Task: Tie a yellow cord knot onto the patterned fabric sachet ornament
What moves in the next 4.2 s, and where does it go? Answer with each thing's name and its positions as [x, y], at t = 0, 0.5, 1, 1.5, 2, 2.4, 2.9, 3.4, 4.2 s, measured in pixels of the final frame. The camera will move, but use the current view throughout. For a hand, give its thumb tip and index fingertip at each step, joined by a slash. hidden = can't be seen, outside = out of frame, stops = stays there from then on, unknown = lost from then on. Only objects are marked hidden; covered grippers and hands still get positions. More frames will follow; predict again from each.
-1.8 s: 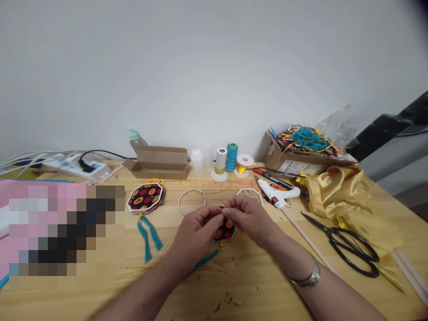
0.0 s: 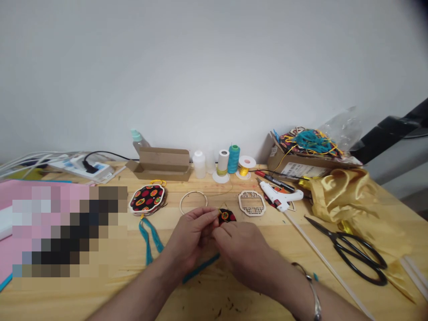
thin yellow cord: [218, 219] [223, 213] [227, 214] [226, 215] [224, 216] [226, 211] [230, 217] [226, 215] [225, 218]
left hand: [219, 213]/[218, 214] [226, 215]/[228, 218] [228, 218]/[232, 219] [227, 218]/[231, 221] [227, 218]/[230, 222] [223, 214]/[227, 216] [232, 230]/[239, 235] [228, 219]/[232, 214] [229, 219]/[232, 222]
right hand: [219, 243]/[217, 246] [223, 210]/[224, 218] [227, 210]/[230, 217] [226, 211]/[230, 218] [224, 215]/[227, 219] [232, 209]/[234, 216] [230, 207]/[233, 214] [226, 213]/[229, 218] [224, 216]/[228, 218]

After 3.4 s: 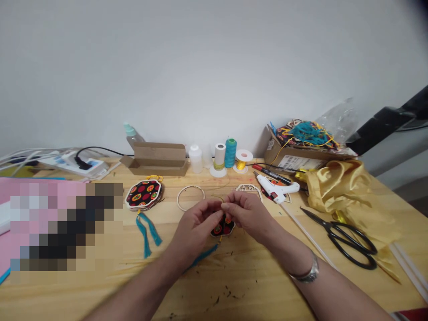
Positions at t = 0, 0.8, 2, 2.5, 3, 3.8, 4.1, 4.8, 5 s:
thin yellow cord: [222, 208] [222, 210] [212, 212] [218, 205] [219, 208] [222, 208] [222, 207] [221, 204] [222, 202]
left hand: [224, 212]/[228, 207] [225, 212]/[228, 215] [216, 204]/[216, 205] [218, 205]/[219, 205] [224, 211]/[228, 212] [225, 210]/[229, 213] [224, 208]/[227, 214] [220, 206]/[224, 209] [217, 206]/[220, 209]
right hand: [223, 206]/[226, 210] [221, 209]/[224, 211] [216, 229]/[213, 233] [224, 206]/[223, 210] [219, 205]/[223, 209] [221, 203]/[227, 209] [221, 199]/[226, 210] [226, 202]/[229, 209] [231, 198]/[231, 204]

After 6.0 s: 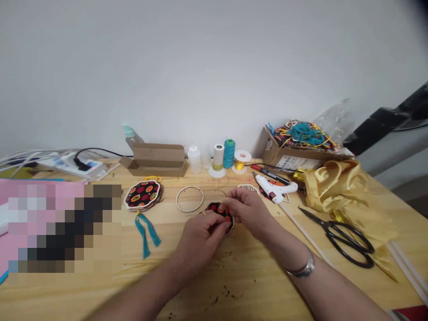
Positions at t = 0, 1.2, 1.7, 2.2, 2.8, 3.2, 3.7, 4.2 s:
thin yellow cord: [226, 211] [220, 210] [219, 210] [213, 206] [210, 207] [215, 208] [220, 207] [220, 208]
left hand: [227, 224]/[231, 232] [223, 211]/[226, 216] [222, 209]/[224, 216] [216, 201]/[214, 206] [212, 201]/[210, 203] [222, 211]/[225, 215] stops
right hand: [224, 201]/[227, 205] [219, 209]/[223, 211] [220, 208]/[222, 212] [220, 209]/[221, 220] [218, 216]/[216, 220] [215, 204]/[219, 208] [220, 202]/[226, 209] [219, 202]/[227, 209]

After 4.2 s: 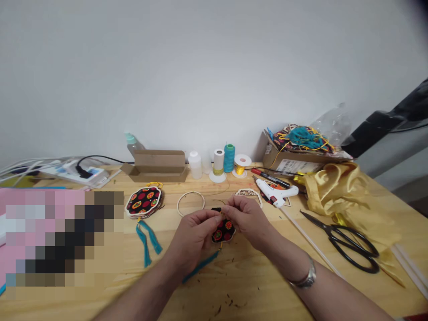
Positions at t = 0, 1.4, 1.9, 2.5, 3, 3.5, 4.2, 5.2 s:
left hand: [225, 215]/[227, 219] [221, 214]/[223, 220] [223, 212]/[223, 224] [222, 213]/[223, 223] [216, 210]/[219, 212] [224, 223]/[227, 229] [223, 213]/[226, 214] [226, 215]/[227, 222]

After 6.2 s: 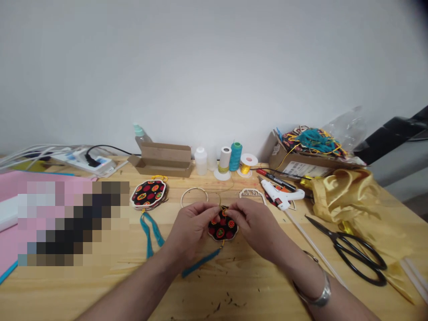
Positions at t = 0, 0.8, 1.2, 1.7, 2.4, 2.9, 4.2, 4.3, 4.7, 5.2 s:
left hand: [224, 208]/[224, 210] [221, 208]/[220, 211] [231, 216]/[233, 220] [231, 215]/[234, 218] [227, 212]/[230, 218] [230, 214]/[233, 221] [228, 212]/[230, 216] [228, 212]/[231, 216] [223, 210]/[226, 214] [230, 223]/[236, 229]
right hand: [230, 210]/[229, 219] [218, 236]/[218, 240] [225, 210]/[227, 213] [229, 206]/[232, 212] [228, 203]/[223, 211] [223, 210]/[224, 213] [226, 211]/[228, 214] [226, 212]/[228, 214] [233, 208]/[233, 212] [230, 208]/[234, 212]

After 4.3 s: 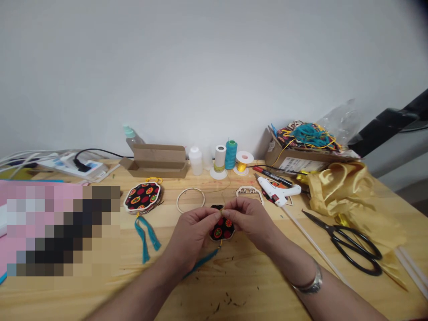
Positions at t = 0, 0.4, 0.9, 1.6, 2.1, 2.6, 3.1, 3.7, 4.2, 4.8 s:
thin yellow cord: [222, 212] [222, 209] [225, 213] [223, 214] [222, 213] [223, 215] [221, 211] [214, 219] [219, 209] [223, 211]
left hand: [224, 213]/[227, 216] [219, 211]/[222, 214] [227, 223]/[233, 229] [224, 217]/[226, 210] [226, 215]/[230, 219] [227, 218]/[231, 220] [222, 209]/[222, 212] [217, 209]/[217, 209] [219, 209]/[221, 211] [228, 215]/[230, 217]
right hand: [222, 212]/[225, 214] [229, 207]/[229, 212] [226, 208]/[230, 212] [222, 213]/[226, 217] [223, 214]/[226, 215] [222, 215]/[226, 217] [225, 211]/[222, 211] [217, 238]/[213, 241] [224, 208]/[224, 212] [225, 208]/[225, 215]

